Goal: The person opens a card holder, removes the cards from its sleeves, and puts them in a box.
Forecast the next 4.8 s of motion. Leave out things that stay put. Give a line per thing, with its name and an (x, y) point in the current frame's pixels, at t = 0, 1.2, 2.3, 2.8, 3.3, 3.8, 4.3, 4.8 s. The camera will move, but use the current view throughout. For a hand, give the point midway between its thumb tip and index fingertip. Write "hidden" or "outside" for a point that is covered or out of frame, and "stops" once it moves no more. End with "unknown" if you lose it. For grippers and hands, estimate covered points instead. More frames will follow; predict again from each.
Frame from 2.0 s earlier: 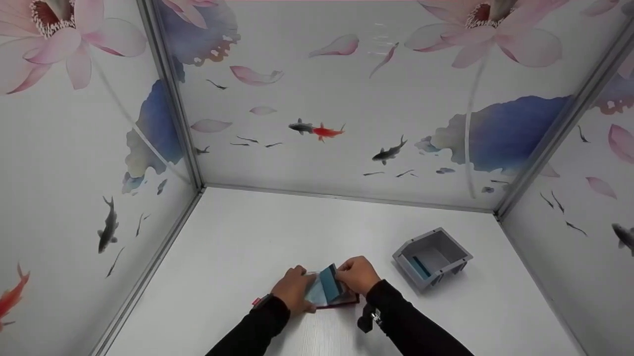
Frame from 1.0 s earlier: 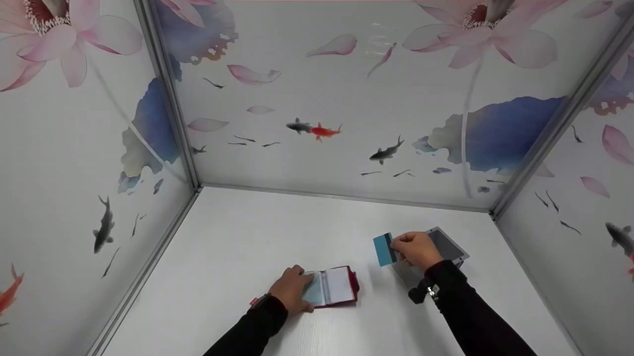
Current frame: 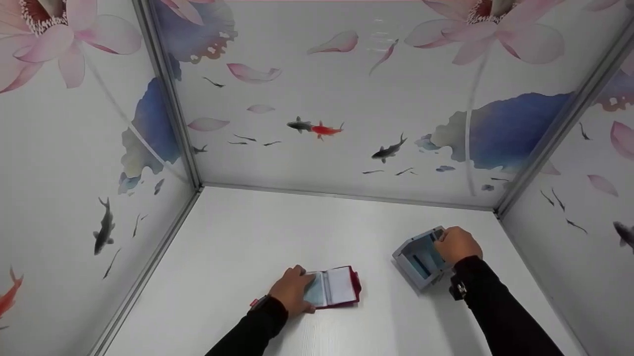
teal card with black stripe: (437, 250) (417, 254) hidden hidden hidden hidden hidden hidden
right hand: (445, 247) (428, 254) (419, 252) (381, 258) (327, 285) (317, 289) (319, 277) (328, 271)

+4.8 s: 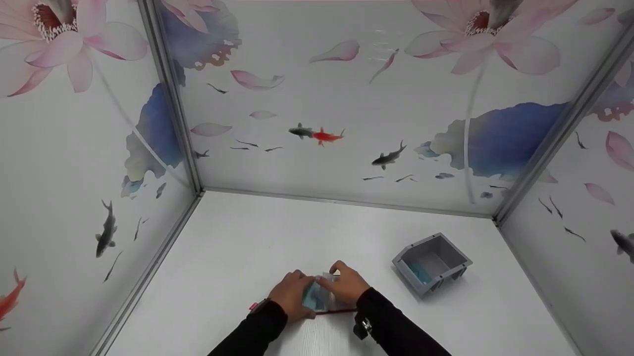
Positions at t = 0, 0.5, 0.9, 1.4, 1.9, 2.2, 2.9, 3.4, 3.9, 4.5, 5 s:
teal card: (312, 295) (312, 295) (312, 295) (312, 295) (314, 294) (314, 294) (315, 294) (320, 292) (326, 290) (339, 284) (371, 268)
right hand: (328, 276) (339, 282) (336, 279) (330, 279) (328, 282) (325, 288) (327, 290) (329, 288) (336, 284) (349, 275) (380, 261)

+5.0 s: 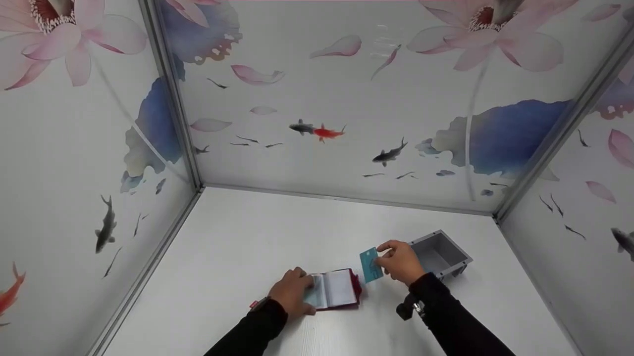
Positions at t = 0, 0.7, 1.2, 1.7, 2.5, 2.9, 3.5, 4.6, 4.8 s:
teal card: (371, 265) (426, 243) (438, 246) (437, 252) (425, 256) (420, 258) (417, 262) (420, 270) (420, 270)
right hand: (380, 258) (433, 235) (445, 236) (444, 249) (433, 255) (427, 258) (424, 257) (359, 270) (346, 277)

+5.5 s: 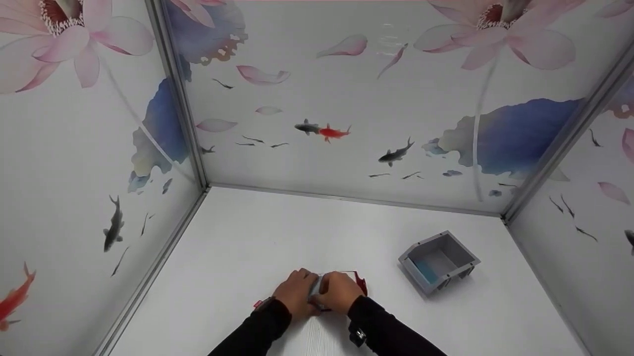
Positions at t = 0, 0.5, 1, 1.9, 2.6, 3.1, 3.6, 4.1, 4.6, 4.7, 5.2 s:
teal card with black stripe: hidden (317, 291) (317, 291) (317, 291) (317, 291) (317, 292) (318, 291) (320, 291) (329, 289) (333, 288) (351, 280)
right hand: (322, 298) (321, 295) (328, 275) (345, 288) (336, 287) (332, 282) (330, 287) (331, 289) (339, 285) (343, 284) (362, 274)

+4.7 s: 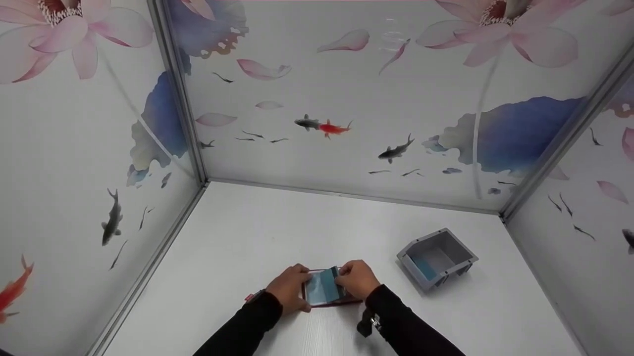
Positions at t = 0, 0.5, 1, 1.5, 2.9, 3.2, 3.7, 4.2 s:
teal card with black stripe: (332, 284) (350, 276) (391, 258) (423, 254) hidden (422, 258) hidden hidden
right hand: (341, 279) (361, 270) (399, 255) (430, 248) unknown

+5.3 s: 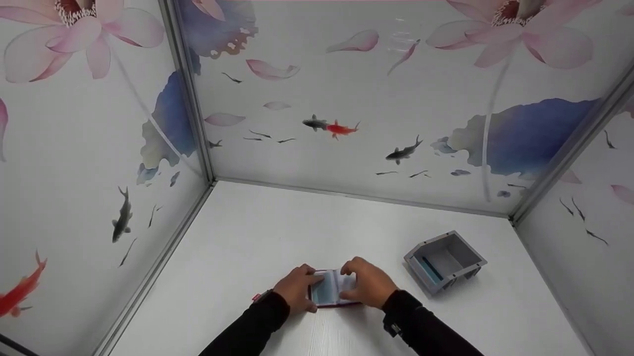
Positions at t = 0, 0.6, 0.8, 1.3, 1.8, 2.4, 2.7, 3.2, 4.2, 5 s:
teal card: hidden (322, 289) (322, 289) (322, 289) (322, 289) (322, 289) (323, 288) (323, 287) (331, 287) (344, 279)

